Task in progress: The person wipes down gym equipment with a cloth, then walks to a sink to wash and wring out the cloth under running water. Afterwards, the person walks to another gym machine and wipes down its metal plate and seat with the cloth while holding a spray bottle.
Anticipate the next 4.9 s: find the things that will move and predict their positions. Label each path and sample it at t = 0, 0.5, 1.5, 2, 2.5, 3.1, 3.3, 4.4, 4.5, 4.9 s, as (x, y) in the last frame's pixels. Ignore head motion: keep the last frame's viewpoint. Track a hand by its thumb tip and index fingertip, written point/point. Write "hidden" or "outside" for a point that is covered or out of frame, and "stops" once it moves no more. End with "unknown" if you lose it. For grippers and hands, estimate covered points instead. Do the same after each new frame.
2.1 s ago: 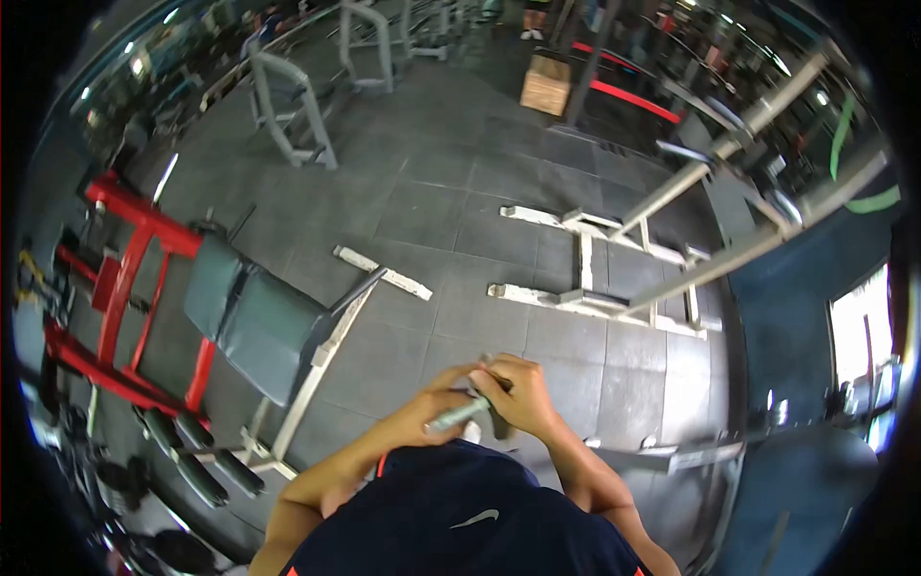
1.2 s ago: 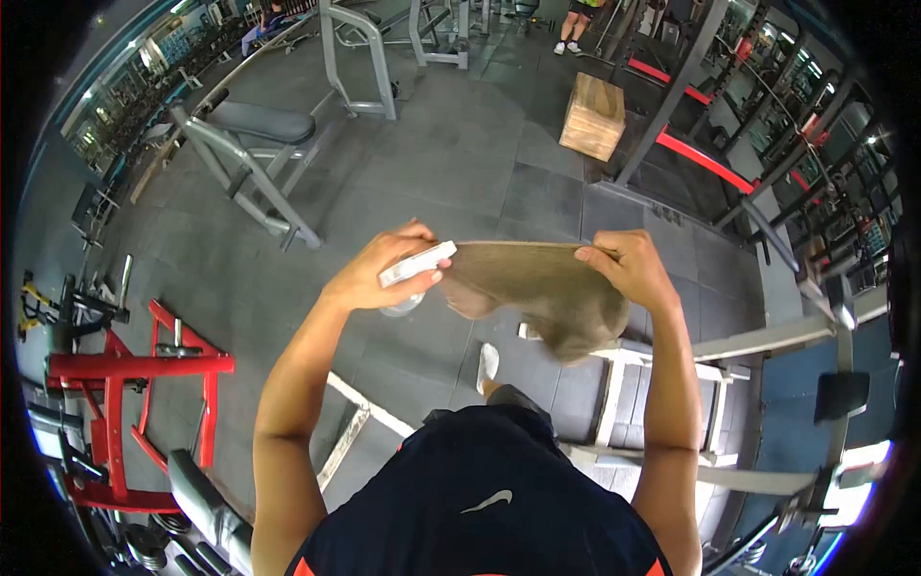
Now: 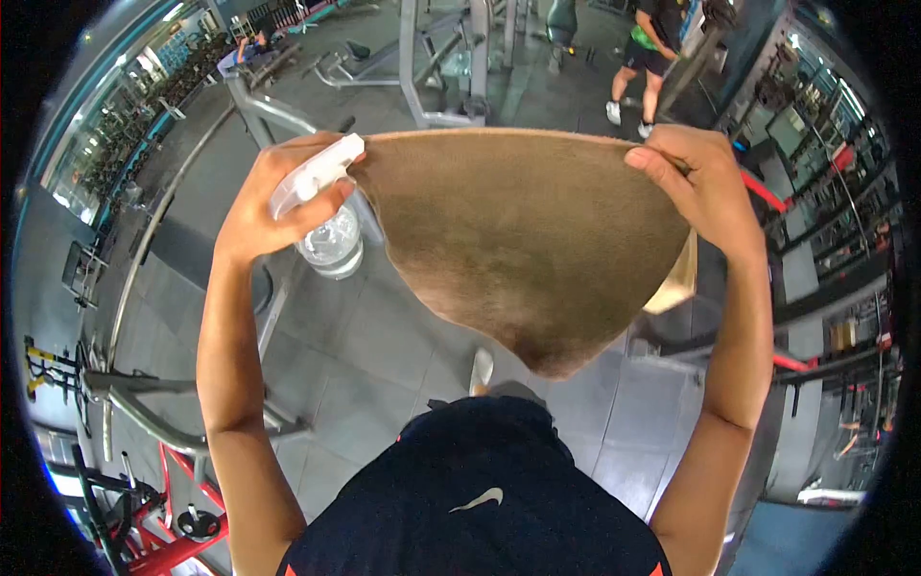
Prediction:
brown cloth: (525, 238) (488, 11) outside outside outside outside outside outside outside outside
clear spray bottle with white trigger: (328, 219) (427, 13) outside outside outside outside outside outside outside outside
left hand: (342, 186)/(354, 153) outside outside outside unknown
right hand: (631, 151)/(664, 158) outside outside outside unknown

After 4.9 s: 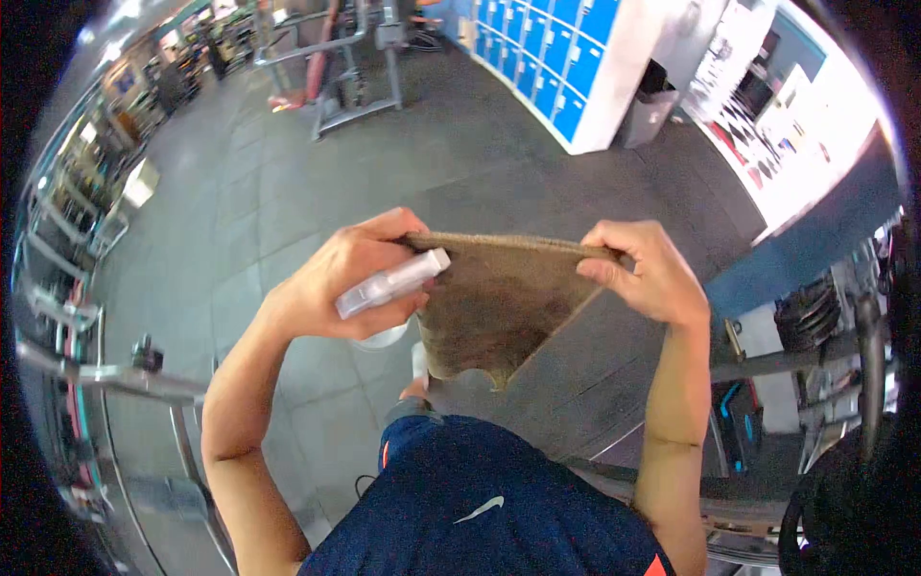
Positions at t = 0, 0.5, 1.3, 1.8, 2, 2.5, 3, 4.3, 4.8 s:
brown cloth: (501, 300) (665, 93) (719, 80) (762, 99) (770, 97) (790, 103) (809, 115) (784, 76) (767, 64)
clear spray bottle with white trigger: (386, 302) (628, 49) (703, 58) (754, 82) (762, 82) (784, 89) (805, 103) (781, 69) (769, 59)
left hand: (413, 310)/(418, 284) (629, 70)/(636, 69) (702, 71)/(707, 72) (752, 91)/(754, 92) (760, 90)/(761, 90) (782, 97)/(783, 97) (803, 109)/(803, 109) (781, 72)/(780, 72) (770, 62)/(768, 62)
right hand: (581, 270)/(589, 259) (700, 113)/(708, 122) (736, 86)/(738, 90) (772, 106)/(773, 109) (778, 103)/(780, 105) (795, 107)/(796, 109) (814, 120)/(815, 122) (787, 79)/(787, 78) (767, 67)/(766, 67)

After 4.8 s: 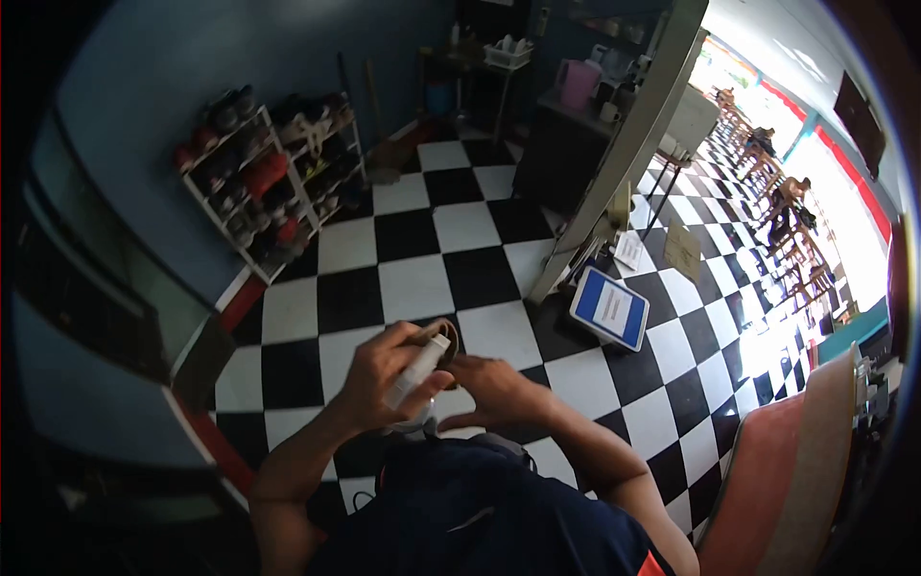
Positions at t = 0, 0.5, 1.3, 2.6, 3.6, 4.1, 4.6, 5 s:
brown cloth: (445, 343) (490, 127) (430, 52) (444, 19) (449, 14) (459, 44) (469, 49) (475, 54)
clear spray bottle with white trigger: (414, 386) (466, 131) (502, 63) (581, 91) stops
left hand: (452, 383)/(437, 360) (483, 126)/(477, 124) (425, 46)/(423, 46) (438, 11)/(436, 14) (446, 10)/(447, 11) (466, 40)/(467, 40) (468, 50)/(472, 54) (476, 51)/(479, 56)
right hand: (445, 423)/(444, 375) (456, 181)/(454, 167) (490, 73)/(504, 75) (524, 33)/(528, 33) (466, 52)/(472, 50) (470, 47)/(469, 49) (466, 41)/(466, 44) (471, 51)/(479, 56)

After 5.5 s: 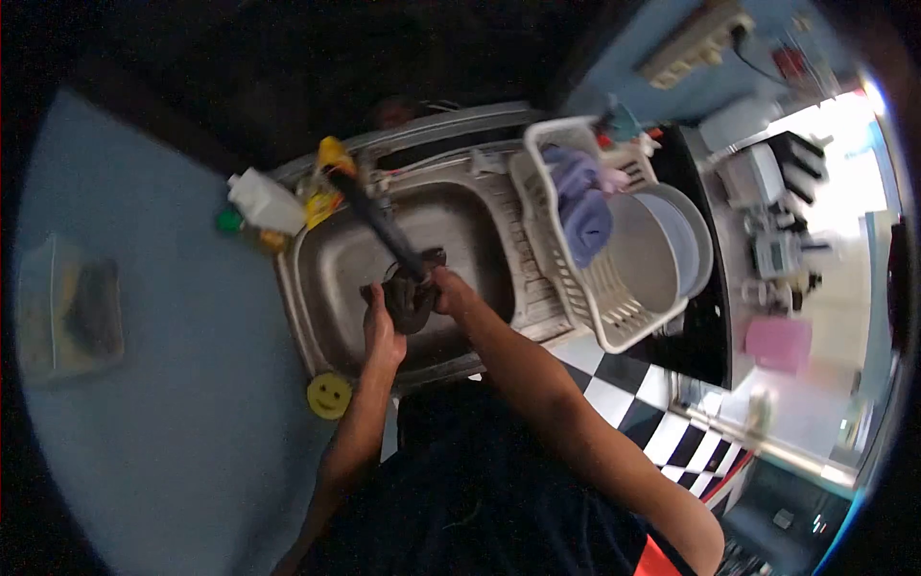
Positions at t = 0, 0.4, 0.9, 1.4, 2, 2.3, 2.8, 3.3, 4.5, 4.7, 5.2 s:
brown cloth: (409, 295) (417, 294) (428, 286) (437, 277) (417, 261) (423, 278) (424, 275) (419, 257) (418, 274) (418, 289) (418, 267)
left hand: (371, 285)/(391, 284) (377, 246)/(386, 251) (398, 254)/(423, 255) (448, 237)/(439, 241) (398, 244)/(419, 239) (421, 243)/(429, 254) (413, 246)/(437, 254) (398, 243)/(417, 233) (391, 267)/(412, 254) (405, 236)/(415, 247) (391, 228)/(422, 247)
right hand: (420, 257)/(405, 264) (411, 294)/(416, 299) (439, 281)/(425, 292) (429, 294)/(438, 290) (422, 277)/(417, 286) (418, 305)/(427, 304) (405, 289)/(408, 281) (418, 259)/(403, 254) (402, 271)/(396, 277) (409, 315)/(413, 319) (420, 255)/(419, 264)

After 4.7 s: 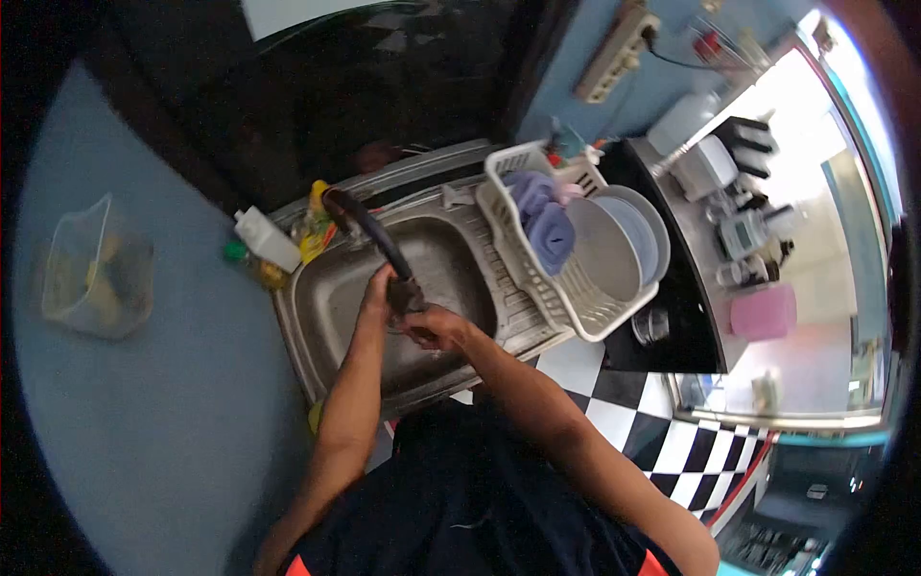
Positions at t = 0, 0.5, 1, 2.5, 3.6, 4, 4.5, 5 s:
brown cloth: (407, 302) (405, 282) (418, 285) (345, 311) (334, 290) (345, 312) (333, 344) (302, 454)
left hand: (392, 259)/(401, 267) (380, 250)/(407, 265) (400, 267)/(415, 259) (294, 312)/(323, 271) (310, 246)/(315, 265) (326, 266)/(326, 289) (266, 343)/(296, 267) (241, 489)/(226, 467)
right hand: (401, 323)/(405, 328) (407, 271)/(406, 278) (419, 267)/(401, 271) (363, 305)/(331, 330) (342, 310)/(356, 295) (336, 331)/(357, 314) (347, 325)/(336, 365) (341, 408)/(287, 490)

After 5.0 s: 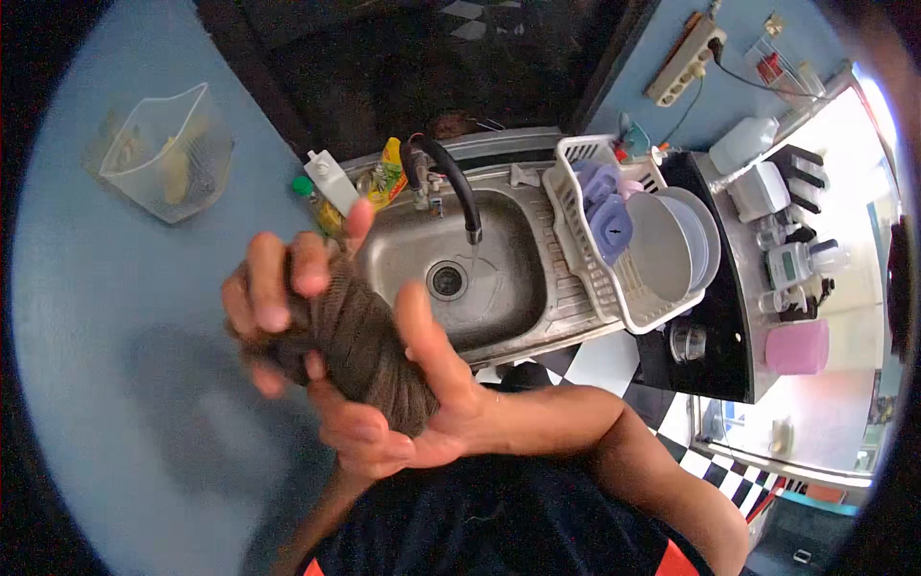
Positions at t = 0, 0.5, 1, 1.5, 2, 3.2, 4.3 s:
brown cloth: (350, 338) (388, 247) (377, 228) (379, 238) (385, 264) (394, 230) (473, 297)
left hand: (261, 375)/(252, 345) (386, 181)/(390, 201) (353, 189)/(353, 192) (347, 207)/(348, 206) (348, 192)/(365, 219) (358, 177)/(378, 190) (435, 250)/(458, 259)
right hand: (413, 287)/(319, 375) (381, 300)/(402, 298) (387, 248)/(395, 239) (393, 245)/(397, 242) (385, 267)/(372, 281) (404, 243)/(411, 235) (474, 344)/(470, 306)

